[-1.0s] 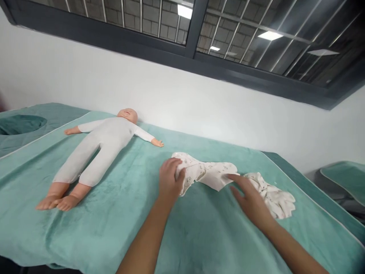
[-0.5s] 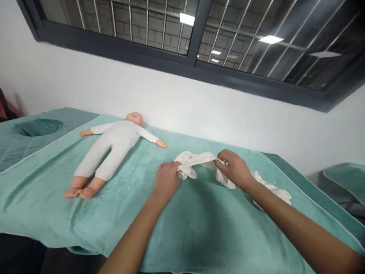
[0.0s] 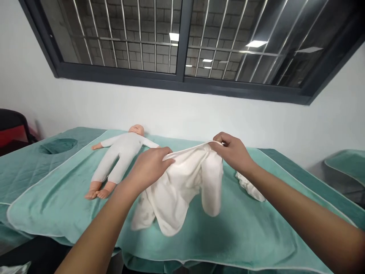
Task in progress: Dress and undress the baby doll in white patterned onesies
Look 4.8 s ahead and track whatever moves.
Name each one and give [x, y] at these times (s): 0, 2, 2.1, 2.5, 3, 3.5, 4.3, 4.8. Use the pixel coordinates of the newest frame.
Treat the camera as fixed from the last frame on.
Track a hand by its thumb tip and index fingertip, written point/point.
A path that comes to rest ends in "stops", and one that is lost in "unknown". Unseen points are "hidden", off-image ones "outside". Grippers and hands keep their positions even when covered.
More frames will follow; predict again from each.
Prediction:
white patterned baby shirt: [180, 183] [187, 174] [185, 170] [183, 175] stops
left hand: [172, 158]/[173, 157] [160, 151]/[156, 152] [160, 151]/[156, 150] [178, 164]/[176, 159] [177, 160]/[173, 154] [177, 162]/[172, 157] [179, 167]/[174, 161] unknown
right hand: [213, 144]/[219, 148] [210, 156]/[211, 157] [206, 155]/[207, 154] [183, 164]/[188, 158] [182, 160]/[186, 153] [183, 161]/[187, 155] [181, 166]/[185, 158] [181, 168]/[184, 160]

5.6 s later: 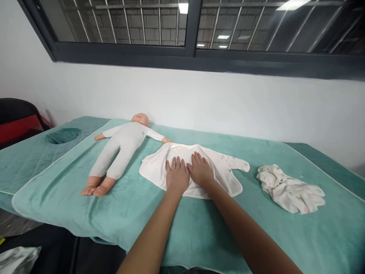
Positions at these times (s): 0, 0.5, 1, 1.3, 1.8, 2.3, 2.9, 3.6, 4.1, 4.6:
left hand: [187, 167]/[184, 160] [185, 177]/[188, 167] [142, 163]/[139, 159] [149, 161]/[148, 156] [145, 153]/[146, 150] [142, 155]/[140, 148] [156, 177]/[153, 169] [151, 183]/[153, 176] [145, 186]/[152, 176] [145, 183]/[152, 177]
right hand: [189, 164]/[192, 155] [188, 173]/[189, 162] [184, 186]/[183, 171] [174, 175]/[174, 165] [164, 161]/[161, 153] [160, 163]/[166, 151] [158, 174]/[160, 162] [199, 168]/[204, 159] [225, 180]/[234, 174] [253, 187]/[254, 180]

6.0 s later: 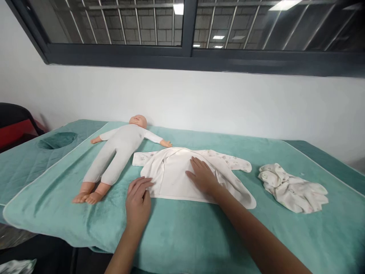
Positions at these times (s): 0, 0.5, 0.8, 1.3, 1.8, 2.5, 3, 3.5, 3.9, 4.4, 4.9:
baby doll with white cloth body: [124, 141] [124, 141] [124, 141] [124, 141] [124, 141] [124, 141] [124, 141] [124, 141] [124, 141] [124, 138] [134, 132]
left hand: [146, 190]/[154, 186] [144, 189]/[153, 190] [145, 190]/[153, 192] [143, 194]/[152, 196] [140, 194]/[149, 195] [141, 193]/[149, 194] [141, 194]/[150, 194] [137, 189]/[146, 187] [106, 155]/[104, 153] [111, 140]/[120, 147] [117, 141]/[128, 142]
right hand: [188, 171]/[191, 160] [184, 162]/[188, 152] [169, 164]/[175, 154] [155, 175]/[163, 160] [157, 174]/[164, 161] [158, 173]/[163, 161] [156, 164]/[163, 155] [157, 183]/[159, 167] [146, 144]/[152, 135] unknown

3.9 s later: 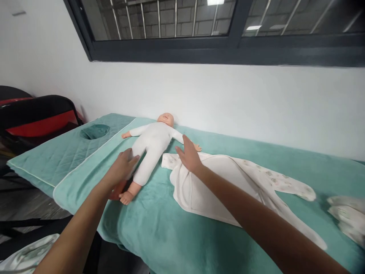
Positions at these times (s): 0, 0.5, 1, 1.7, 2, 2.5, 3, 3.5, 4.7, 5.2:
baby doll with white cloth body: [153, 141] [154, 137] [166, 133] [237, 179] [234, 179] [233, 186] [235, 189] [231, 187] [222, 167] [225, 170]
white patterned baby shirt: [220, 189] [220, 189] [220, 189] [220, 189] [220, 189] [198, 197] [197, 190] [199, 188] [197, 177] [202, 175]
left hand: [139, 154]/[135, 151] [143, 139]/[150, 146] [151, 141]/[161, 143] [236, 203]/[234, 194] [218, 184]/[217, 181] [204, 175]/[206, 171] [184, 161]/[185, 160] [189, 160]/[188, 162] [200, 158]/[197, 152] [216, 150]/[211, 142]

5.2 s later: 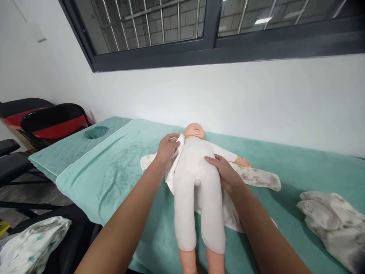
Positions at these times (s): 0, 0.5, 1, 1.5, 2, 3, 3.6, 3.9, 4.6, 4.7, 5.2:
baby doll with white cloth body: [197, 164] [197, 168] [192, 173] [193, 168] [191, 171] [190, 172] [186, 166] [181, 162] [181, 163] [178, 162] [188, 169]
white patterned baby shirt: [174, 167] [177, 155] [177, 167] [181, 161] [178, 166] [175, 169] [216, 196] [216, 196] [219, 192] [214, 186] [225, 176]
left hand: [182, 144]/[180, 137] [195, 168]/[198, 164] [153, 174]/[152, 161] [170, 180]/[168, 171] [164, 187]/[163, 184] [161, 184]/[159, 194] [218, 155]/[222, 146] [215, 149]/[221, 146] [208, 152]/[215, 153] [205, 151]/[212, 153] [221, 156]/[222, 151]
right hand: [204, 158]/[205, 153] [202, 157]/[199, 156] [198, 160]/[196, 157] [202, 157]/[201, 153] [201, 158]/[200, 154] [202, 157]/[200, 160] [203, 162]/[200, 159] [213, 170]/[203, 160] [234, 162]/[237, 167] [242, 155]/[244, 161] [228, 154]/[223, 142]

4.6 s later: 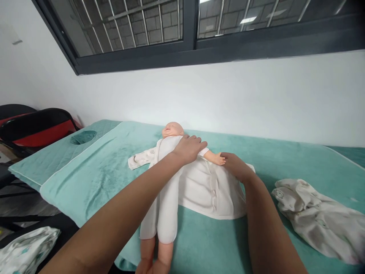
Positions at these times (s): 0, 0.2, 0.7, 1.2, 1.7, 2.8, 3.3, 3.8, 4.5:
baby doll with white cloth body: [168, 162] [165, 161] [175, 167] [173, 172] stops
white patterned baby shirt: [202, 186] [198, 181] [201, 171] [180, 158] [175, 162] [157, 157] [159, 167] stops
white patterned baby pants: [318, 217] [318, 217] [318, 217] [318, 217] [318, 217] [318, 217] [318, 217] [245, 192] [175, 184]
left hand: [192, 149]/[199, 150] [190, 149]/[197, 150] [206, 152]/[206, 147] unknown
right hand: [216, 157]/[220, 162] [222, 150]/[225, 156] [206, 151]/[203, 140] [186, 174]/[178, 159] [198, 158]/[205, 171] [178, 147]/[178, 141] [223, 181]/[226, 175] [238, 188]/[240, 187] [168, 195]/[173, 191]

